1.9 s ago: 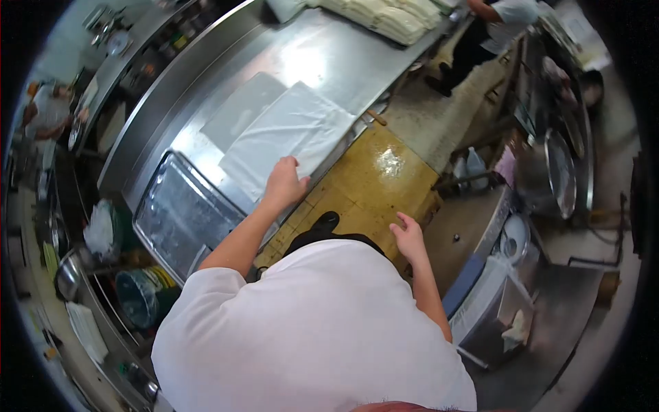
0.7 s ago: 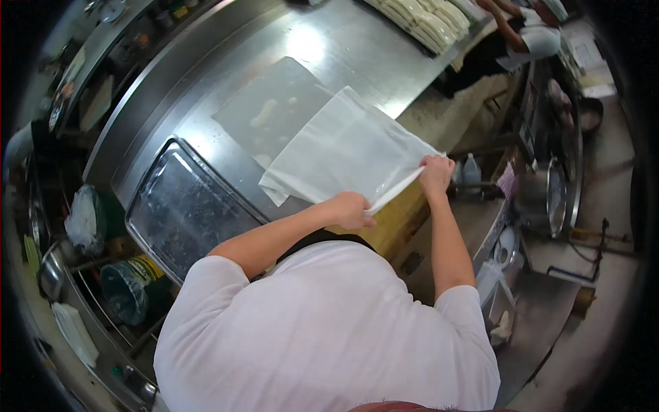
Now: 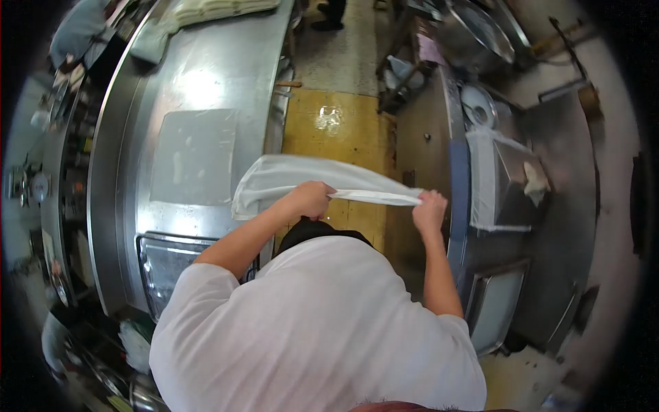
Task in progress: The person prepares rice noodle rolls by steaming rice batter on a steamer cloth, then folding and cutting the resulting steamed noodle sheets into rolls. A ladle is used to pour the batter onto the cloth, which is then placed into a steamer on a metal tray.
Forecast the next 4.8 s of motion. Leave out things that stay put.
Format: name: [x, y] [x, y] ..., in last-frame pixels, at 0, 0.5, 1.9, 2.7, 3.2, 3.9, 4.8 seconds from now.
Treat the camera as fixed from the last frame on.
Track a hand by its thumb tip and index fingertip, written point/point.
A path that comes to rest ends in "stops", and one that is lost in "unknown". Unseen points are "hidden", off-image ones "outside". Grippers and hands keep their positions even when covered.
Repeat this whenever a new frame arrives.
white steamer cloth: [324, 177] [416, 297] [499, 311] [496, 312] [503, 340] [518, 321] [516, 329]
left hand: [324, 207]/[325, 203] [420, 302]/[421, 301] [488, 299]/[486, 294] [490, 299]/[488, 292] [517, 337]/[516, 335] [551, 320]/[551, 319] [539, 330]/[539, 329]
right hand: [423, 203]/[420, 199] [418, 297]/[429, 285] [478, 331]/[479, 329] [472, 335]/[478, 331] [512, 330]/[516, 325] [490, 336]/[490, 333] [507, 328]/[507, 324]

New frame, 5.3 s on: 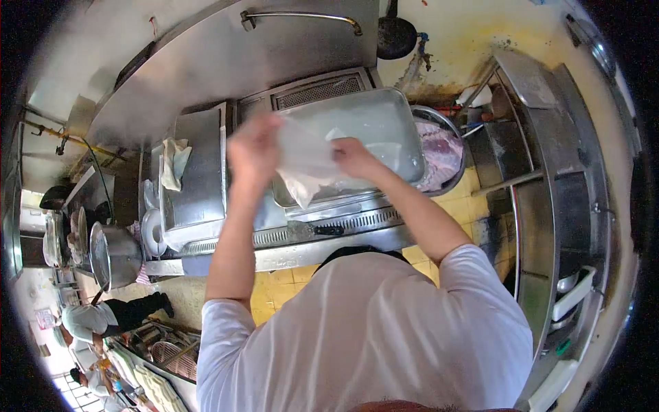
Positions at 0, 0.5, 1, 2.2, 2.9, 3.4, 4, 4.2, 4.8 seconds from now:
white steamer cloth: [307, 162] [345, 175] [318, 165] [337, 172] [330, 164] [319, 173] [335, 182] [335, 178] [311, 175]
left hand: [272, 129]/[277, 118] [319, 181]/[312, 181] [246, 133]/[247, 132] [256, 166]/[246, 165] [329, 107]/[329, 104] [310, 137]/[309, 134] [319, 172]/[315, 171] [327, 136]/[326, 132] [286, 138]/[288, 132]
right hand: [335, 153]/[331, 149] [384, 166]/[385, 164] [383, 151]/[381, 151] [409, 141]/[408, 142] [348, 147]/[344, 142] [332, 163]/[330, 159] [371, 163]/[371, 162] [331, 145]/[329, 143] [340, 166]/[339, 163]

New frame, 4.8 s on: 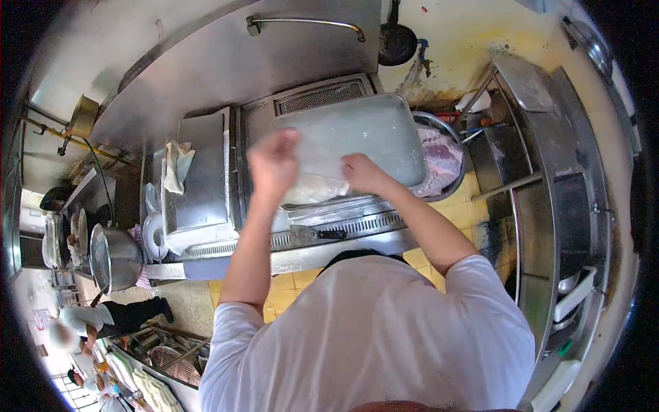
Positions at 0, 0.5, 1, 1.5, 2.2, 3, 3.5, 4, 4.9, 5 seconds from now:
white steamer cloth: [316, 177] [337, 183] [319, 175] [337, 180] [326, 163] [316, 158] [322, 162] [341, 175] [328, 178] [334, 180]
left hand: [292, 140]/[294, 135] [318, 187]/[313, 187] [278, 135]/[278, 134] [321, 157]/[310, 146] [298, 109]/[298, 105] [274, 110]/[275, 108] [269, 136]/[270, 136] [321, 142]/[320, 141] [291, 145]/[292, 141] [313, 148]/[314, 145]
right hand: [344, 169]/[342, 167] [382, 177]/[383, 177] [362, 167]/[361, 165] [351, 152]/[351, 151] [356, 140]/[347, 135] [362, 147]/[355, 144] [378, 154]/[376, 153] [345, 139]/[339, 136] [366, 155]/[360, 150] [335, 158]/[325, 152]

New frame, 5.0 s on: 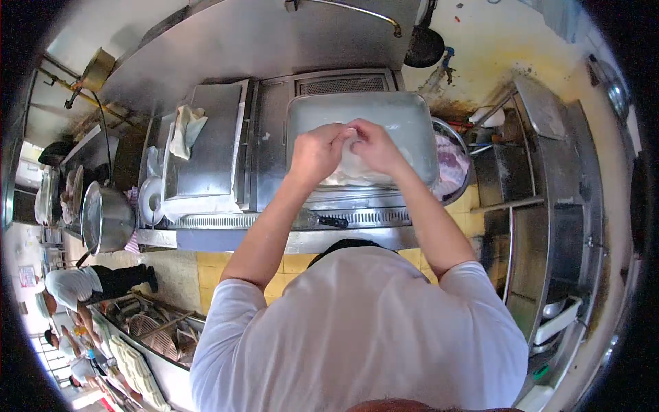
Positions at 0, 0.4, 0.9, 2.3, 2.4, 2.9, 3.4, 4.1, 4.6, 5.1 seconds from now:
white steamer cloth: [352, 165] [348, 171] [385, 150] [402, 144] [402, 153] [377, 155] [406, 145] [370, 140] [366, 130] [357, 137]
left hand: [338, 128]/[339, 126] [331, 136]/[327, 136] [355, 170]/[354, 177] [313, 166]/[309, 166] [319, 164]/[317, 163] [384, 119]/[392, 115] [369, 162]/[372, 160] [247, 125]/[245, 122] [322, 146]/[327, 134] [309, 179]/[311, 175]
right hand: [356, 143]/[347, 136] [367, 146]/[364, 142] [411, 105]/[411, 106] [465, 74]/[460, 81] [448, 80]/[444, 87] [387, 106]/[388, 113] [434, 96]/[432, 102] [506, 103]/[504, 106] [410, 144]/[407, 130] [421, 180]/[422, 176]

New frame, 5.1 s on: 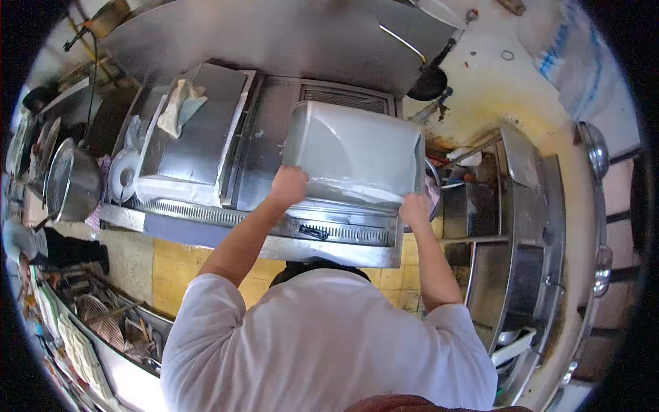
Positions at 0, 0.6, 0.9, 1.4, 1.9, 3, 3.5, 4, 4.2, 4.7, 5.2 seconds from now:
left hand: [301, 186]/[303, 182] [245, 299]/[238, 297] [267, 360]/[265, 365] [226, 368]/[226, 368] [189, 384]/[190, 383] outside stops
right hand: [407, 205]/[408, 202] [313, 197]/[310, 192] [311, 183]/[312, 183] [259, 165]/[261, 160] [140, 301]/[140, 294] outside outside outside outside outside outside

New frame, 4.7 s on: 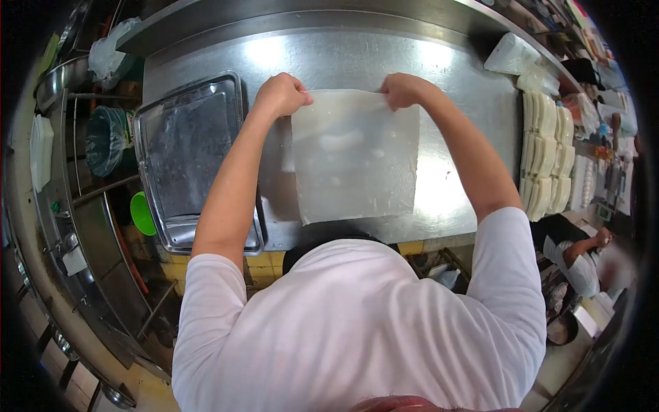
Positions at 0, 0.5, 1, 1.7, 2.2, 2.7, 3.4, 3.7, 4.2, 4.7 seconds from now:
translucent rice noodle sheet: [355, 154] [357, 158] [361, 180] [358, 181] [358, 181] [349, 181] [356, 182] [360, 195] [361, 222] [358, 226]
left hand: [309, 101]/[300, 98] [307, 104]/[299, 100] [299, 185]/[298, 182] [276, 174]/[273, 164] [313, 140]/[305, 135] [312, 153]/[306, 148] [312, 152]/[306, 145] [306, 173]/[303, 163] [303, 242]/[307, 234] [291, 216]/[288, 209]
right hand: [396, 105]/[390, 103] [420, 104]/[418, 104] [421, 176]/[418, 171] [374, 164]/[392, 138] [329, 166]/[344, 135] [341, 139]/[339, 120] [419, 150]/[418, 147] [429, 169]/[426, 164] [416, 233]/[413, 224] [337, 210]/[335, 196]

